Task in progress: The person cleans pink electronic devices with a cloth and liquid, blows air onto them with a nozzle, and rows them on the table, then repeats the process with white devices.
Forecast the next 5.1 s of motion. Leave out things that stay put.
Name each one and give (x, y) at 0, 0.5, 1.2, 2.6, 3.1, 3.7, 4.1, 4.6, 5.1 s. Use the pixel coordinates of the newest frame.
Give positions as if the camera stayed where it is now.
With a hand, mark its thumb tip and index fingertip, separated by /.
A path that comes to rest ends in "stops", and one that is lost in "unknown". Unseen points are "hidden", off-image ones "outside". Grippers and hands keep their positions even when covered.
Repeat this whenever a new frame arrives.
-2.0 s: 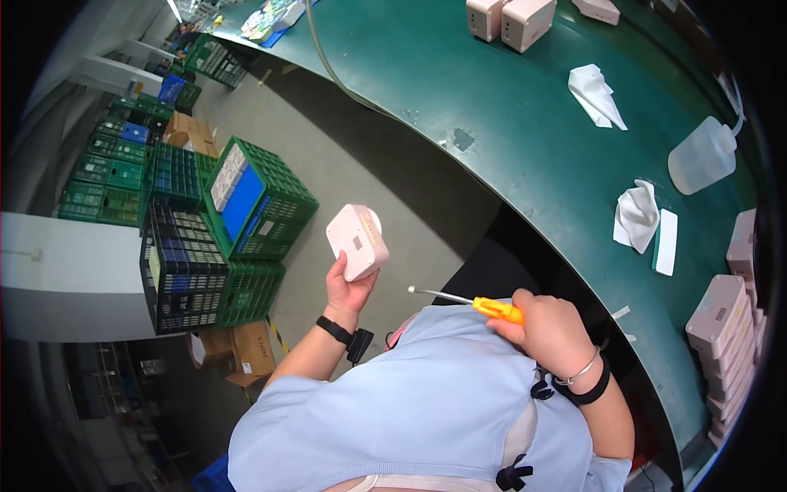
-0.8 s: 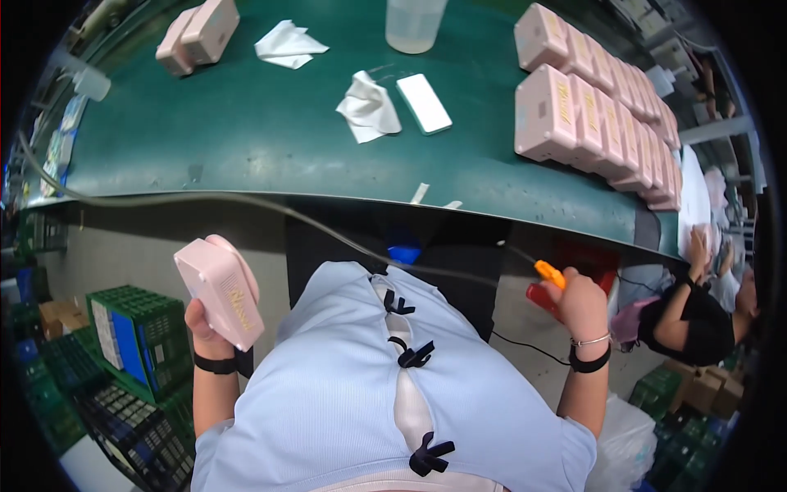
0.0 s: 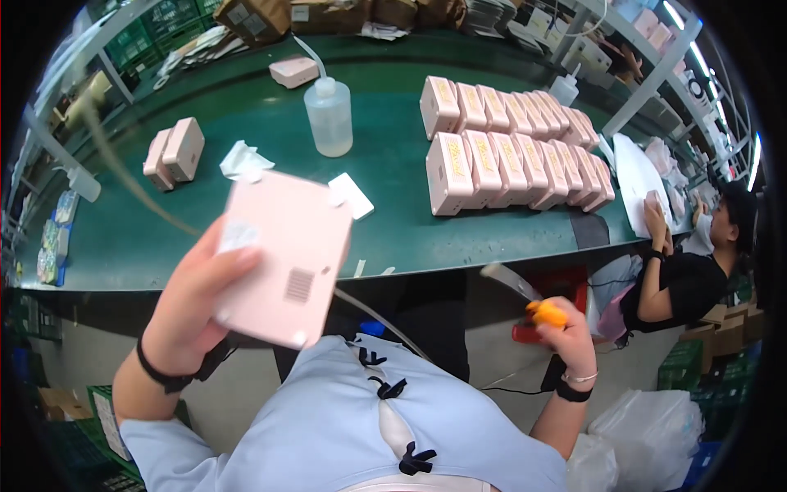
pink electronic device: (283, 258) (305, 195) (296, 223) (634, 239) hidden hidden hidden hidden hidden
pink electronic device: (294, 71) (294, 71) (294, 71) (380, 65) (290, 43) (201, 252) (174, 351) (176, 370) (194, 386)
orange air blow gun: (547, 314) (561, 261) (512, 283) (512, 283) (512, 283) (510, 278) (286, 351) (225, 359) (245, 320)
left hand: (251, 247)/(271, 206) (285, 198)/(299, 171) (272, 235)/(292, 207) (379, 78)/(359, 39) (277, 90)/(250, 24) (244, 296)/(146, 248) (223, 368)/(138, 355) (220, 388)/(146, 373) (185, 425)/(186, 359)
right hand: (533, 328)/(535, 312) (548, 256)/(552, 247) (460, 297)/(464, 283) (631, 253)/(635, 251) (612, 228)/(623, 220) (494, 273)/(495, 265) (365, 316)/(366, 293) (303, 354)/(306, 326) (315, 337)/(324, 306)

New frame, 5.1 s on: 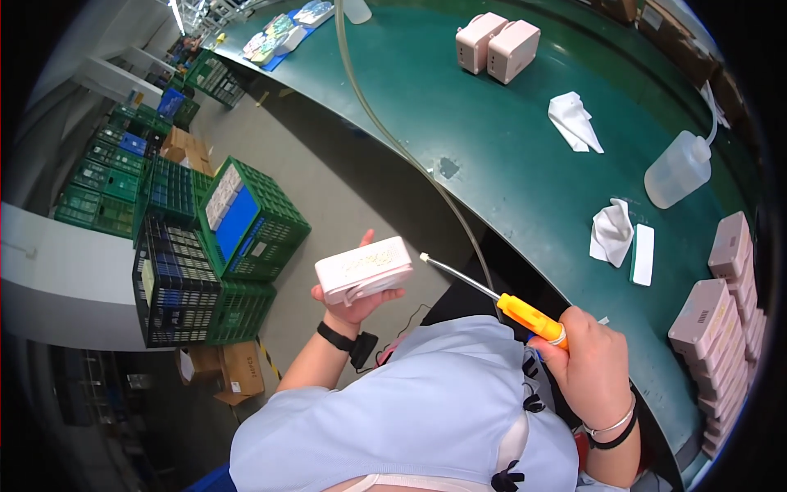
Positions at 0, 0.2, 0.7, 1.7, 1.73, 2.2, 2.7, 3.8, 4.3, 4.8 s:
pink electronic device: (364, 271) (361, 253) (374, 240) (505, 248) (514, 249) (610, 308) (627, 330) (632, 327) hidden hidden
orange air blow gun: (531, 319) (538, 316) (526, 331) (650, 437) (649, 433) (635, 427) stops
left hand: (316, 290)/(371, 232) (322, 275)/(379, 232) (332, 256)/(377, 219) (491, 294)/(481, 217) (497, 296)/(496, 218) (572, 344)/(652, 276) (608, 374)/(678, 284) (639, 305)/(646, 287) (582, 292)/(597, 274) (532, 181)/(517, 136)
right hand: (532, 353)/(567, 340) (539, 349)/(571, 337) (524, 367)/(555, 352) (640, 424)/(653, 418) (638, 421)/(650, 414) (593, 394)/(603, 371) (633, 381)/(641, 308) (619, 384)/(649, 367) unknown

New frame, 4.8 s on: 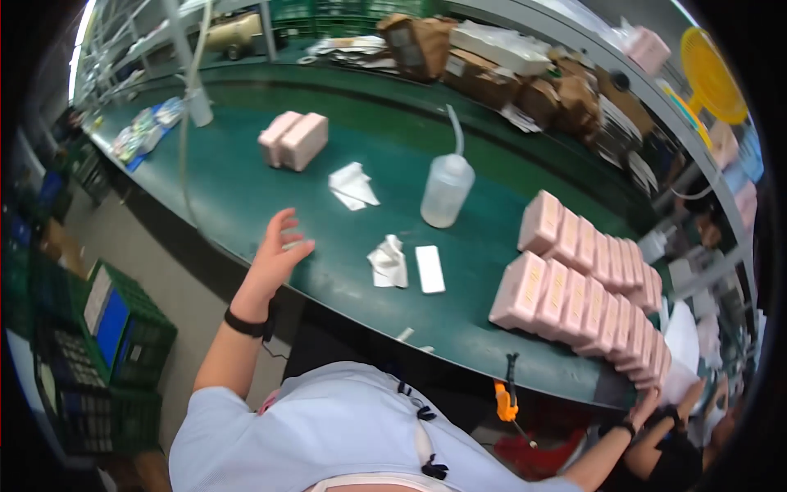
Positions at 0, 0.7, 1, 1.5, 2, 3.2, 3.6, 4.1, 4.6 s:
pink electronic device: (305, 140) (305, 137) (304, 194) (242, 320) (208, 303) (192, 296) (226, 291) (338, 283) (490, 347)
orange air blow gun: (505, 401) (510, 398) (545, 413) (330, 364) (303, 336) (324, 368) (408, 387) (505, 395) hidden
left hand: (310, 243)/(296, 212) (305, 150)/(285, 130) (277, 183)/(289, 182) (220, 313)/(224, 300) (209, 323)/(182, 288) (176, 318)/(191, 302) (212, 310)/(218, 283) (322, 311)/(326, 267) (442, 377)/(476, 306)
right hand: (644, 388)/(647, 383) (503, 391)/(512, 383) (543, 404)/(552, 389) (386, 382)/(397, 369) (358, 370)/(373, 357) (361, 384)/(375, 370) (421, 398)/(427, 379) (488, 386)/(493, 378) (468, 405)/(507, 361)

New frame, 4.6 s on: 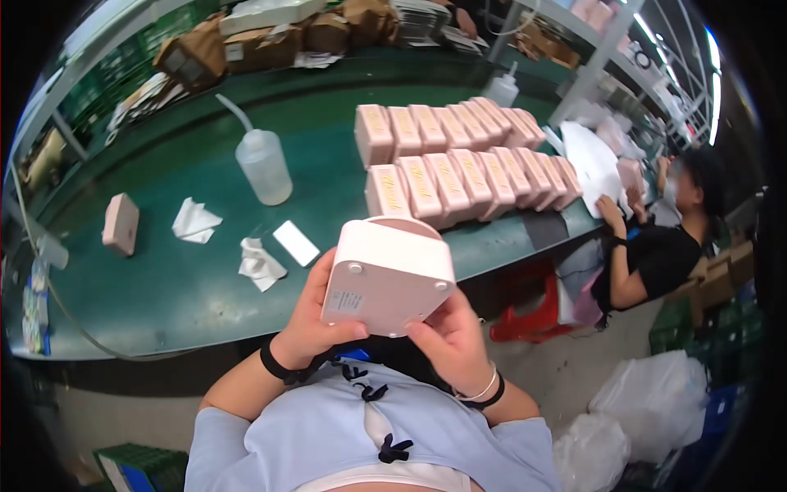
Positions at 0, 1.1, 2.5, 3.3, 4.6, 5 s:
pink electronic device: (120, 224) (120, 224) (191, 379) (172, 377) (168, 377) (176, 350)
orange air blow gun: hidden (442, 307) (324, 358) (313, 363) (312, 346) (452, 299)
left hand: (364, 331)/(353, 249) (184, 296)/(171, 280) (176, 398)/(165, 380) (189, 403)/(153, 387) (174, 397)/(163, 390) (169, 373)/(165, 351)
right hand: (406, 339)/(415, 277) (604, 208)/(605, 202) (333, 368)/(337, 344) (316, 361)/(329, 339) (329, 370)/(338, 349) (428, 310)/(433, 290)

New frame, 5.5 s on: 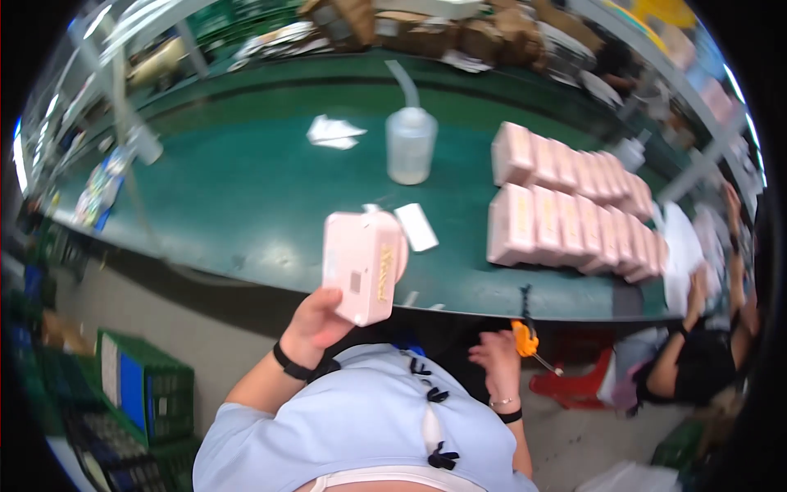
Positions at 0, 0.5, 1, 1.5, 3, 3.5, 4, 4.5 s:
pink electronic device: (364, 266) (547, 318) (674, 304) (658, 284) stops
translucent squeeze bottle: (409, 146) (409, 146) (409, 146) (409, 146) (420, 151) (373, 176) (366, 175) (363, 185)
crumpled white cloth: (376, 234) (376, 234) (376, 234) (376, 234) (302, 142) (307, 139) (315, 139) (316, 141)
left hand: (339, 288)/(368, 252) (500, 352)/(523, 293) (387, 301)/(395, 271) (333, 181)/(326, 162) (308, 137)/(309, 130) (322, 149)/(315, 124) (328, 157)/(319, 125) (330, 159)/(319, 126)
right hand: (489, 342)/(490, 332) (537, 371)/(558, 331) (668, 307)/(673, 310) (631, 325)/(635, 325) (409, 160)/(445, 137) (380, 207)/(400, 162) (375, 208)/(392, 168) (375, 213)/(392, 173)

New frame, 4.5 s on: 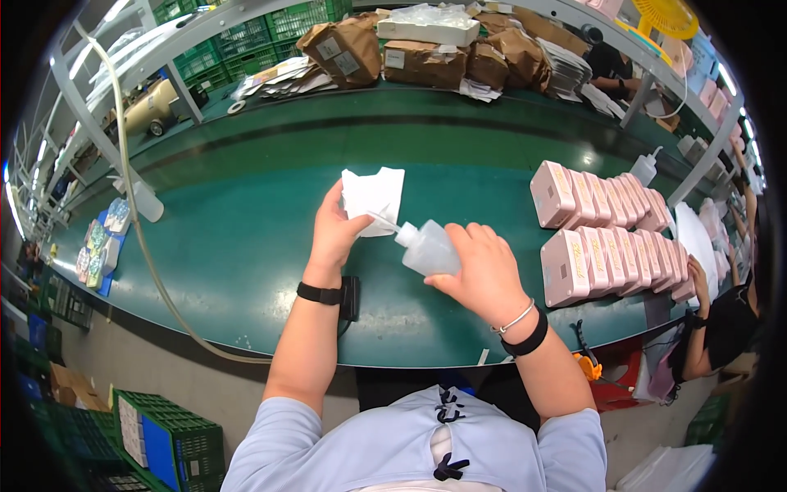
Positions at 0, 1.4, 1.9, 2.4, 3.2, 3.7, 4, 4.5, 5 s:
translucent squeeze bottle: (430, 250) (485, 187) stops
crumpled white cloth: (365, 199) (494, 320) (506, 332) (506, 332) (499, 328) (513, 323) (511, 325) (509, 337) (516, 343)
white rectangular buffing block: (463, 269) (463, 269) (463, 269) (462, 251) (428, 209) stops
left hand: (375, 215)/(354, 176) (408, 272)/(419, 238) (419, 258)/(428, 232) (464, 277)/(474, 267) (419, 301)/(431, 269) (288, 203)/(300, 189) (293, 208)/(317, 192) (293, 207)/(316, 186) (291, 210)/(307, 194)
right hand: (440, 275)/(455, 230) (494, 323)/(489, 313) (512, 331)/(508, 323) (512, 332)/(507, 325) (502, 329)/(497, 327) (520, 323)/(513, 313) (519, 325)/(513, 315) (521, 334)/(516, 330) (526, 334)/(519, 323)

